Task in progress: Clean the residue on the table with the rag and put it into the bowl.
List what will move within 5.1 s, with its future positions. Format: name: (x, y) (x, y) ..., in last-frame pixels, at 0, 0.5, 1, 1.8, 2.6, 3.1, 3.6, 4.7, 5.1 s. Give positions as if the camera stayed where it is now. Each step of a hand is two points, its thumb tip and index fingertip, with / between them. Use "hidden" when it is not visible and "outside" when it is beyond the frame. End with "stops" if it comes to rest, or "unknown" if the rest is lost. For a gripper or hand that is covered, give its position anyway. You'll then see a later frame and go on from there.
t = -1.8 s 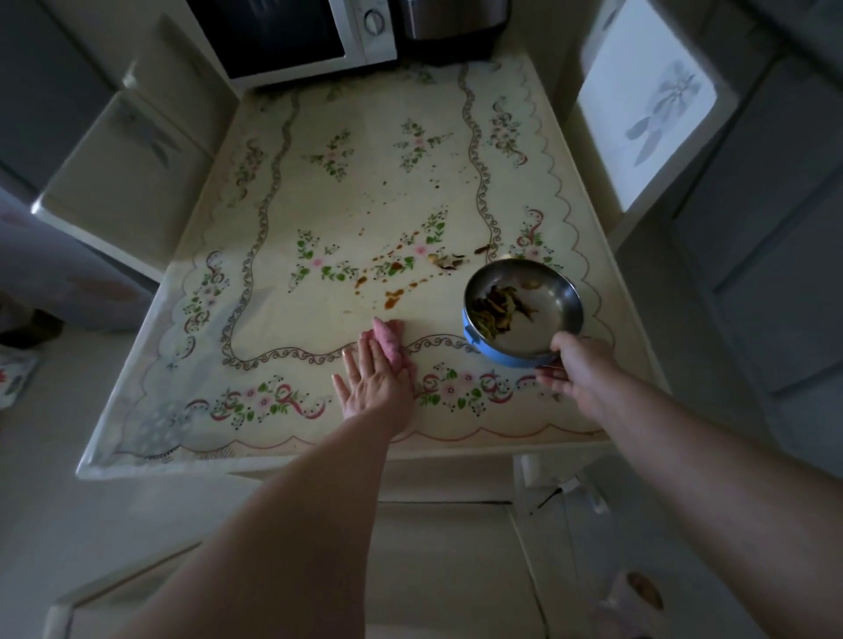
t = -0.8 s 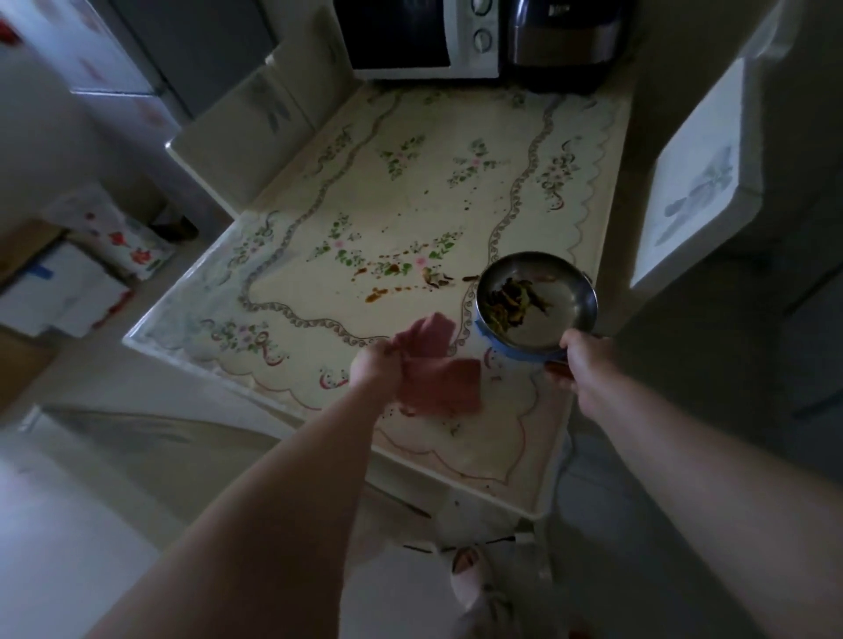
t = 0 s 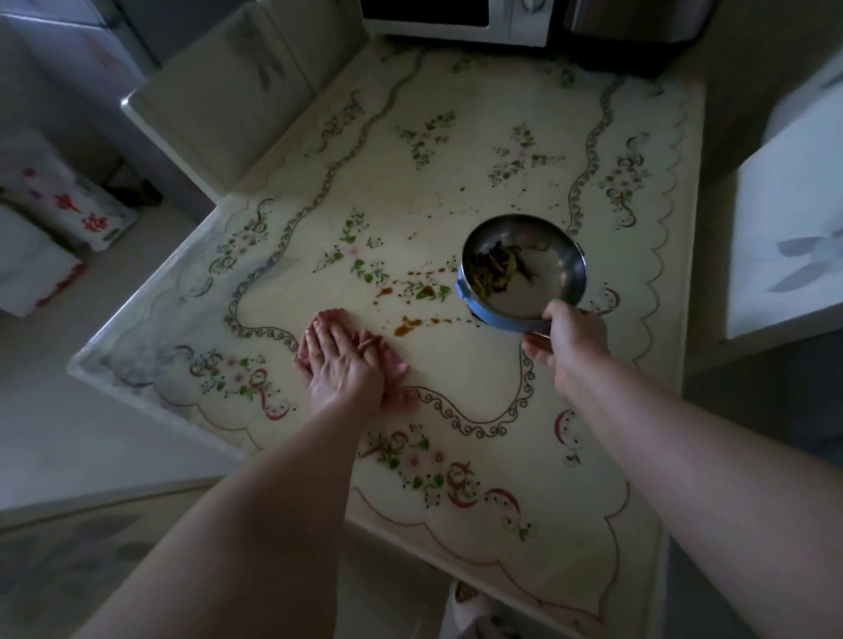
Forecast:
blue steel bowl: (522, 274) (611, 258) (720, 330) (724, 441) (752, 451) (712, 376) (523, 319) (397, 303) (397, 303)
pink rag: (356, 358) (403, 316) (512, 325) (606, 377) (745, 407) (502, 401) (340, 389) (566, 364) (533, 340)
left hand: (363, 342)/(326, 320) (404, 300)/(395, 263) (516, 316)/(527, 273) (606, 359)/(623, 329) (723, 373)/(756, 365) (474, 392)/(446, 348) (371, 404)/(355, 358) (610, 368)/(570, 332) (576, 342)/(526, 312)
right hand: (545, 313)/(536, 315) (643, 303)/(637, 298) (758, 374)/(760, 359) (749, 459)/(744, 463) (776, 477)/(761, 479) (746, 407)/(751, 402) (554, 346)/(556, 344) (685, 295)/(653, 292) (651, 268)/(623, 269)

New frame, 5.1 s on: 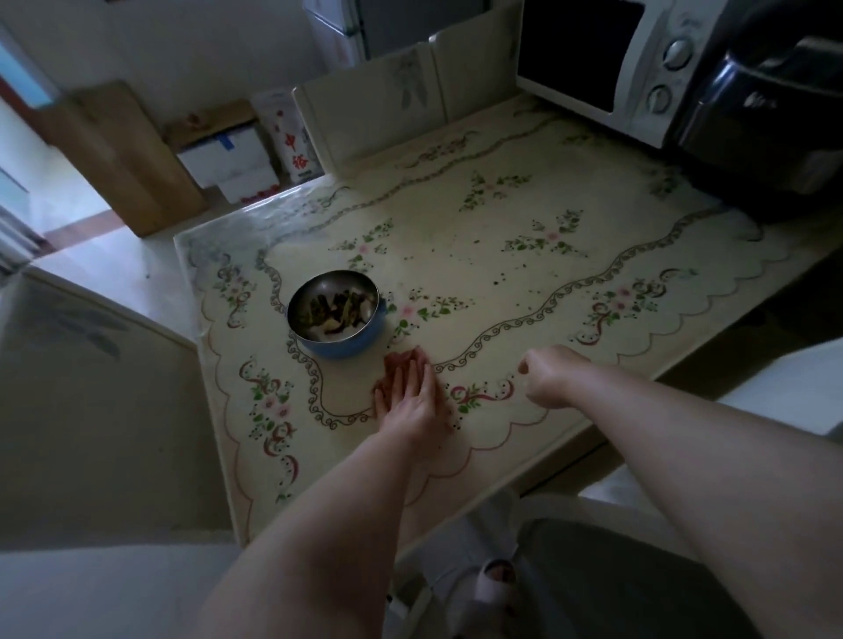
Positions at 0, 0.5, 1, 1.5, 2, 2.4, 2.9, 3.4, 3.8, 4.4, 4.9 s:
pink rag: (410, 379) (380, 299) (429, 252) (505, 267) (395, 308) (510, 291) (564, 319) (473, 415) (529, 367) (576, 288) (541, 270)
left hand: (443, 403)/(424, 356) (414, 294)/(380, 274) (453, 258)/(437, 236) (524, 278)/(520, 246) (425, 309)/(402, 289) (544, 299)/(517, 274) (604, 341)/(582, 305) (533, 405)/(466, 387) (596, 375)/(530, 344) (594, 278)/(554, 252) (477, 302)/(451, 269)
right hand: (534, 378)/(525, 370) (549, 297)/(537, 286) (562, 299)/(542, 289) (635, 320)/(619, 319) (590, 321)/(570, 319) (683, 322)/(677, 331) (686, 334)/(686, 343) (675, 346)/(665, 349) (694, 322)/(684, 321) (656, 258)/(628, 243) (530, 292)/(516, 263)

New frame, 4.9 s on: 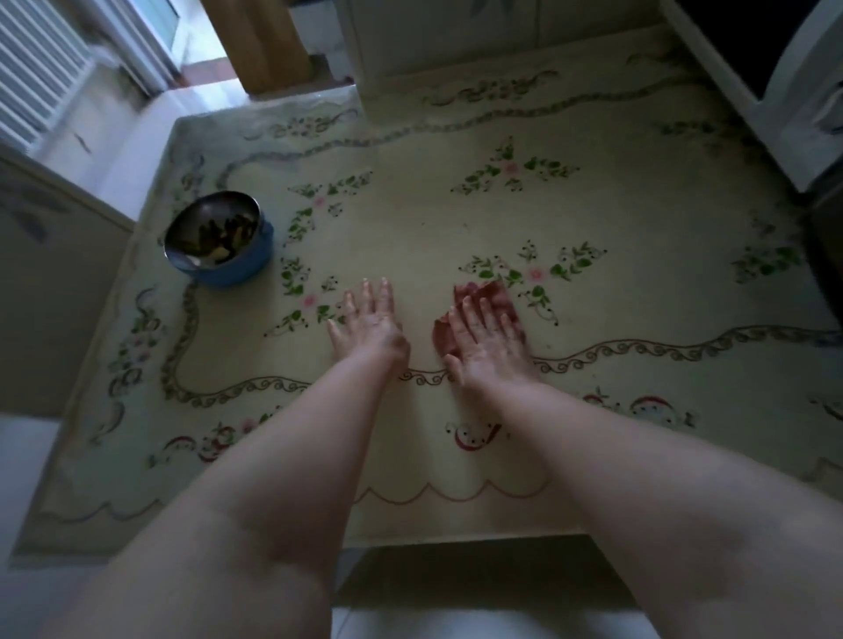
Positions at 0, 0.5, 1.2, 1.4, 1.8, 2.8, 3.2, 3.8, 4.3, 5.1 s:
pink rag: (479, 320) (419, 225) (576, 252) (623, 279) (494, 301) (729, 396) (546, 426) (648, 429) (684, 301) (515, 227)
left hand: (387, 325)/(378, 271) (371, 280)/(360, 237) (370, 284)/(360, 242) (399, 305)/(382, 258) (380, 302)/(381, 272) (472, 372)/(456, 320) (413, 385)/(396, 335) (483, 375)/(472, 321) (496, 312)/(465, 263) (494, 296)/(413, 240)
right hand: (446, 345)/(455, 296) (389, 242)/(391, 215) (537, 266)/(559, 228) (579, 290)/(599, 254) (458, 317)/(469, 277) (691, 411)/(718, 360) (513, 461)/(510, 403) (612, 463)/(625, 398) (637, 316)/(666, 272) (497, 249)/(497, 204)

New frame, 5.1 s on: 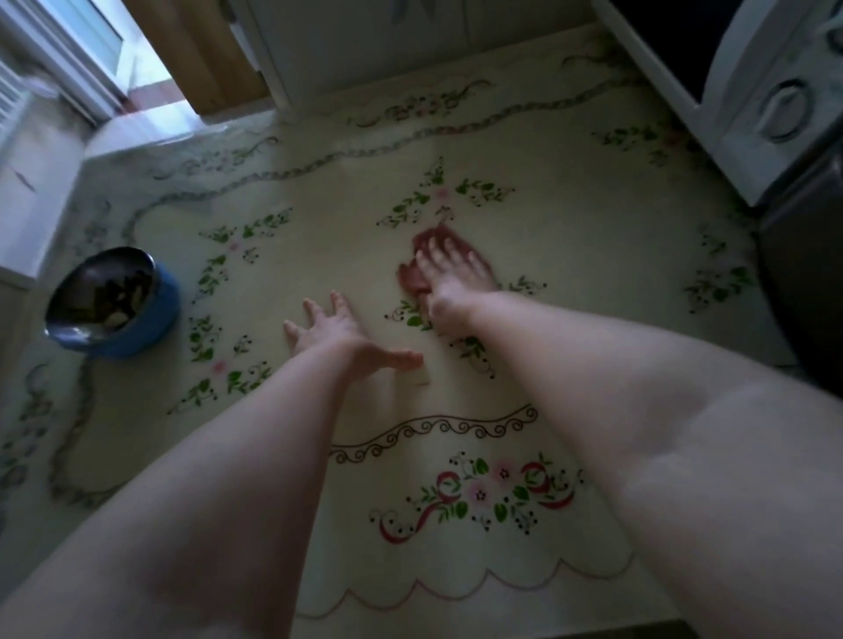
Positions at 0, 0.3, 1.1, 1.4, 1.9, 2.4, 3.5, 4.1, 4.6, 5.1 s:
pink rag: (443, 264) (498, 319) (276, 351) (167, 419) (278, 369) (406, 253) (333, 263) (338, 340) (376, 414) (105, 528)
left hand: (421, 349)/(331, 287) (401, 376)/(326, 298) (109, 462)/(116, 451) (104, 453)/(112, 449) (313, 370)/(275, 331) (444, 257)/(411, 228) (370, 281)/(346, 247) (394, 355)/(348, 314) (413, 464)/(392, 389) (145, 567)/(127, 493)
right hand: (424, 291)/(422, 239) (490, 351)/(478, 297) (259, 379)/(262, 326) (159, 403)/(158, 387) (459, 383)/(448, 345) (592, 286)/(597, 248) (490, 308)/(484, 270) (610, 358)/(592, 338) (514, 444)/(496, 393) (204, 531)/(221, 490)

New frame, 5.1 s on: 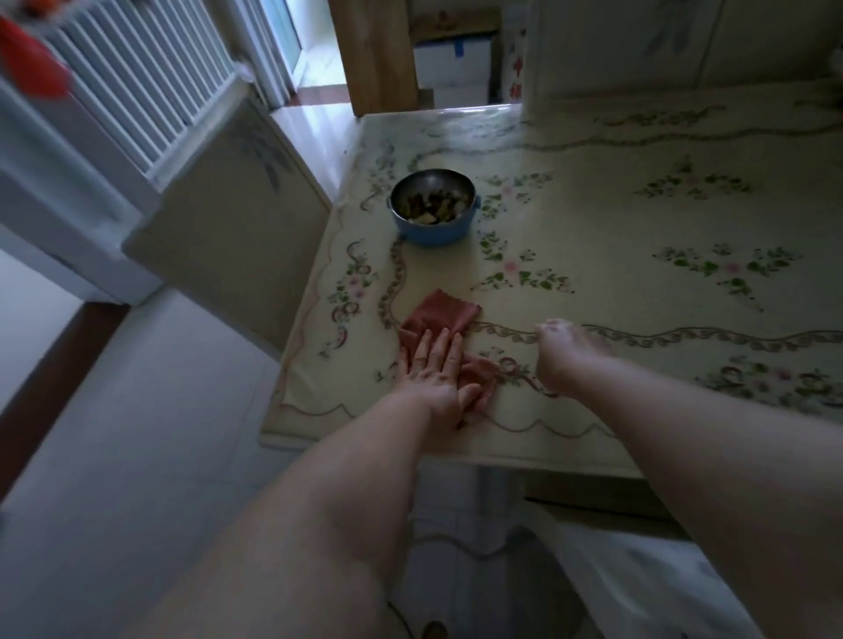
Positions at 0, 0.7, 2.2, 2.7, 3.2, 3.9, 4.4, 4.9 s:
pink rag: (444, 349) (359, 349) (391, 220) (403, 175) (421, 141) (506, 149) (526, 178) (485, 156)
left hand: (477, 380)/(456, 332) (385, 372)/(367, 329) unknown
right hand: (557, 353)/(544, 339) (458, 330)/(451, 315) (373, 209)/(389, 218) (387, 164)/(398, 171) (410, 119)/(425, 129) (471, 147)/(470, 158) (454, 169)/(450, 178) (427, 160)/(433, 166)

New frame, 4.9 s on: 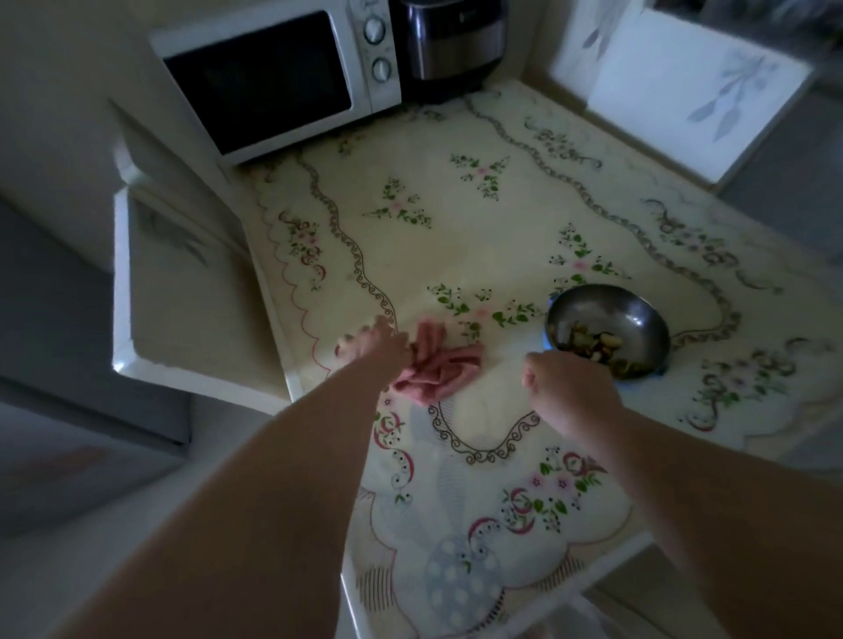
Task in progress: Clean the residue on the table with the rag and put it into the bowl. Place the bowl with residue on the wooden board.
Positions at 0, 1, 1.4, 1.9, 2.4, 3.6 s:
blue steel bowl: (606, 335) (515, 295) (485, 270) (568, 285) (498, 319) outside
pink rag: (432, 366) (371, 321) (340, 276) (471, 303) (465, 437) outside
left hand: (406, 332)/(390, 327) (387, 330)/(351, 289) (347, 282)/(331, 260) (488, 303)/(478, 275) (476, 436)/(483, 413) outside
right hand: (544, 374)/(531, 379) (538, 309)/(552, 314) (516, 284)/(512, 279) (601, 310)/(593, 303) (548, 336)/(539, 331) outside

